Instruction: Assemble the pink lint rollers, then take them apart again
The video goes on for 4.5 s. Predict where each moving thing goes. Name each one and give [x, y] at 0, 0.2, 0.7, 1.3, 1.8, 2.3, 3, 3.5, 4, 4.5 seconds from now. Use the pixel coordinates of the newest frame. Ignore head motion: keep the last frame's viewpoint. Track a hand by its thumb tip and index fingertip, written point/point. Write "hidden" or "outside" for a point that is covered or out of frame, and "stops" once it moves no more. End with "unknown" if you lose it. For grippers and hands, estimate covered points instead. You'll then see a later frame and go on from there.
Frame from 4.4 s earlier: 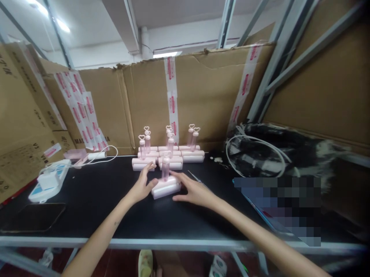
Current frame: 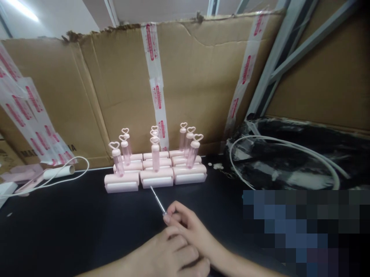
clear-handled screwdriver: [162, 208] [161, 209] [163, 207] [183, 196] [160, 206] [162, 213] [168, 230] [167, 242] [162, 243] [161, 232]
pink lint roller frame: [122, 178] [122, 178] [123, 177] [136, 195] [145, 211] [156, 215] [139, 230] [141, 233] [140, 236] [144, 227]
white lint roll: [122, 185] [122, 185] [124, 185] [136, 205] [146, 224] [153, 200] [127, 225] [128, 228] [126, 229] [111, 198]
translucent purple roller cover: [122, 189] [122, 189] [124, 189] [134, 210] [139, 234] [119, 194] [95, 197] stops
translucent purple roller handle: [119, 164] [119, 164] [118, 163] [133, 180] [154, 192] [184, 240] [157, 234] [156, 234] [152, 233] hidden
pink heart-loop cap: [115, 148] [115, 148] [114, 147] [136, 160] [157, 173] outside hidden hidden hidden hidden
left hand: [197, 271]/[208, 260] [197, 276]/[207, 260] [118, 174]/[113, 167] [123, 214]/[123, 192] [133, 240]/[132, 205] [115, 201]/[107, 174] [132, 229]/[128, 206] [138, 233]/[129, 211] [133, 222]/[129, 206] [114, 203]/[108, 188]
right hand: [164, 215]/[170, 219] [163, 216]/[170, 219] [172, 207]/[170, 205] [175, 200]/[176, 204] [141, 206]/[147, 202] [155, 225]/[153, 212] [154, 224]/[147, 231] [148, 230]/[142, 246] [144, 225]/[136, 231] [144, 221]/[139, 215]

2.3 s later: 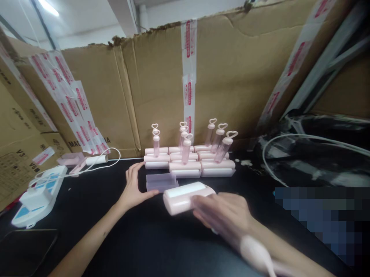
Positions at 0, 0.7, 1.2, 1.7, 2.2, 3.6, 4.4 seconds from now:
clear-handled screwdriver: [205, 201] [220, 213] [218, 221] [206, 223] [204, 215] [204, 187] [172, 152]
pink lint roller frame: [190, 203] [174, 214] [176, 216] [175, 218] [180, 211] stops
white lint roll: [186, 190] [164, 208] [166, 211] [164, 211] [150, 185] [149, 182] [161, 167]
translucent purple roller handle: [223, 225] [193, 218] [193, 218] [188, 217] hidden [205, 219] [205, 219]
pink heart-loop cap: [258, 254] hidden hidden hidden hidden [234, 229] [234, 229]
left hand: [156, 188]/[145, 165] [176, 211]/[167, 193] [181, 215]/[169, 197] [175, 205]/[167, 193] [157, 189]/[149, 177] [153, 185]/[149, 175] [169, 164]/[163, 152]
right hand: [198, 210]/[194, 200] [206, 207]/[200, 212] [198, 212]/[195, 222] [188, 208]/[180, 213] [187, 205]/[180, 201] [186, 179]/[181, 178] [160, 153]/[167, 154]

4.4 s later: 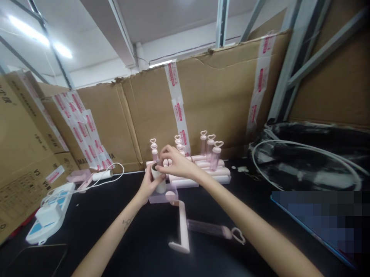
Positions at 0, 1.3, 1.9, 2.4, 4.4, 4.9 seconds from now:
clear-handled screwdriver: [166, 162] [210, 261] [210, 220] [202, 216] [247, 237] [190, 207]
pink lint roller frame: [183, 225] hidden [164, 210] [165, 206] stops
white lint roll: [158, 177] [162, 191] stops
translucent purple roller handle: [205, 229] hidden [186, 213] [172, 217] [159, 241] [165, 215]
pink heart-loop cap: [234, 234] hidden hidden [186, 216] [218, 217] [181, 213]
right hand: [157, 164]/[162, 165] [222, 256]/[210, 250] [203, 216]/[187, 204] [186, 219]/[191, 212] [218, 228]/[224, 238] [184, 214]/[180, 191]

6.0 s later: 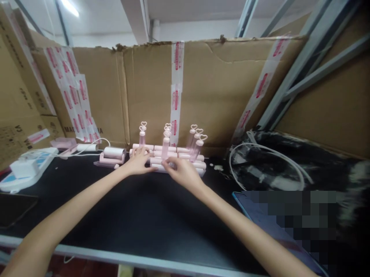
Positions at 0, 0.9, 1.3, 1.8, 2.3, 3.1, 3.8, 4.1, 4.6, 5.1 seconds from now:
clear-handled screwdriver: hidden hidden [195, 175] [171, 191] [160, 190] [189, 173] [169, 159] [165, 158] [177, 137] [162, 126]
pink lint roller frame: [162, 162] [162, 169] [151, 201] [153, 201] [154, 198] [162, 193] stops
white lint roll: [162, 168] [152, 167] [143, 204] [146, 204] [145, 202] [145, 171] [148, 165] [148, 166] [141, 149] [156, 152]
translucent purple roller cover: [162, 171] [139, 174] [151, 171] stops
translucent purple roller handle: [165, 150] [192, 167] [174, 205] [164, 202] [170, 204] [181, 208] stops
pink heart-loop cap: [166, 136] [229, 170] [195, 207] hidden hidden [197, 200] stops
left hand: [154, 168]/[154, 155] [135, 166]/[143, 157] [155, 196]/[152, 189] [156, 203]/[153, 190] [157, 200]/[152, 189] [151, 175]/[146, 162] [151, 169]/[154, 157] [151, 169]/[153, 160] [147, 149]/[142, 139] [163, 150]/[158, 136]
right hand: [164, 163]/[164, 165] [180, 169]/[179, 159] [202, 166]/[186, 167] [172, 194]/[164, 197] [164, 196]/[159, 200] [174, 164]/[170, 165] [159, 165]/[161, 156] [157, 168]/[157, 157] [168, 131]/[170, 136] [154, 125]/[160, 129]

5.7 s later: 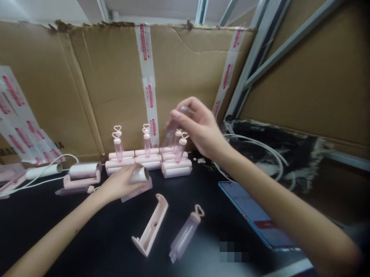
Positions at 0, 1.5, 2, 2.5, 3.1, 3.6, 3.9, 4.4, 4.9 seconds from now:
clear-handled screwdriver: [175, 123] [213, 260] hidden hidden [144, 175] [134, 175] [141, 176] [158, 178] [183, 182]
pink lint roller frame: [151, 226] [151, 226] [151, 226] [151, 226] [156, 211] [116, 198] [123, 194] [101, 201] [101, 201]
white lint roll: [138, 175] [109, 179] stops
translucent purple roller handle: [183, 238] [179, 260] [128, 235] [93, 219] [125, 192] stops
pink heart-loop cap: [197, 214] [187, 262] hidden hidden [135, 180] [127, 183] [132, 180] stops
pink lint roller frame: [176, 165] [176, 165] [176, 165] [176, 165] [176, 165] [176, 165] [172, 165] [173, 184] [162, 190]
white lint roll: [177, 172] [177, 172] [177, 172] [177, 172] [177, 172] [177, 172] [172, 172] [173, 194] [165, 200]
translucent purple roller cover: [177, 175] [177, 175] [177, 175] [177, 175] [177, 175] [177, 175] [171, 175] [173, 198] [141, 193]
translucent purple roller handle: [180, 153] [180, 153] [180, 153] [180, 153] [180, 153] [180, 153] [180, 148] [181, 175] [167, 175]
pink heart-loop cap: [183, 138] [183, 138] [183, 138] [183, 138] [183, 138] [183, 138] [185, 138] [191, 160] [174, 154]
right hand: [172, 113]/[173, 115] [194, 268]/outside unknown

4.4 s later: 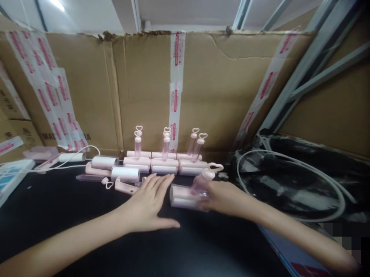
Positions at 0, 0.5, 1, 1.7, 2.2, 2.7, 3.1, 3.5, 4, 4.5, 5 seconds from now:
clear-handled screwdriver: [174, 183] [202, 192] [208, 199] [221, 215] [225, 228] [222, 218] [219, 198] [209, 180] [192, 178] [215, 195] [209, 200]
pink lint roller frame: [188, 192] [178, 196] [172, 209] [169, 205] [200, 203] [203, 202] [201, 193] [200, 221] stops
white lint roll: [187, 202] [181, 207] [158, 201] [159, 197] [185, 194] [184, 198] [163, 171] [163, 181] [167, 186] [166, 225] [142, 187]
translucent purple roller cover: [187, 207] [156, 193] [156, 193] [156, 193] [156, 193] [156, 193] [156, 193] [156, 193] [156, 193] [156, 193] [156, 205]
translucent purple roller handle: [199, 185] [187, 180] [221, 235] [194, 216] hidden hidden hidden [220, 221] [220, 221] hidden hidden
pink heart-loop cap: [212, 171] [196, 161] [296, 276] [274, 242] [263, 225] [262, 210] [267, 219] [253, 235] hidden hidden hidden
round pink roll end plug: hidden hidden hidden hidden hidden hidden hidden hidden [178, 187] [199, 198] [191, 199]
left hand: [176, 227]/[173, 177] [172, 215]/[165, 160] [174, 177]/[178, 178] [179, 198]/[164, 179] [207, 195]/[186, 176] [199, 182]/[188, 176] [181, 172]/[169, 161] [169, 189]/[167, 176] [168, 193]/[169, 180] [167, 236]/[169, 205] [150, 197]/[145, 182]
right hand: [200, 203]/[194, 187] [182, 191]/[189, 189] [201, 201]/[185, 196] [199, 201]/[196, 213] [214, 209]/[203, 211] [213, 200]/[202, 201] [205, 185]/[205, 192] [194, 183]/[196, 183] [179, 190]/[185, 179] [203, 205]/[206, 193] [194, 205]/[197, 201]

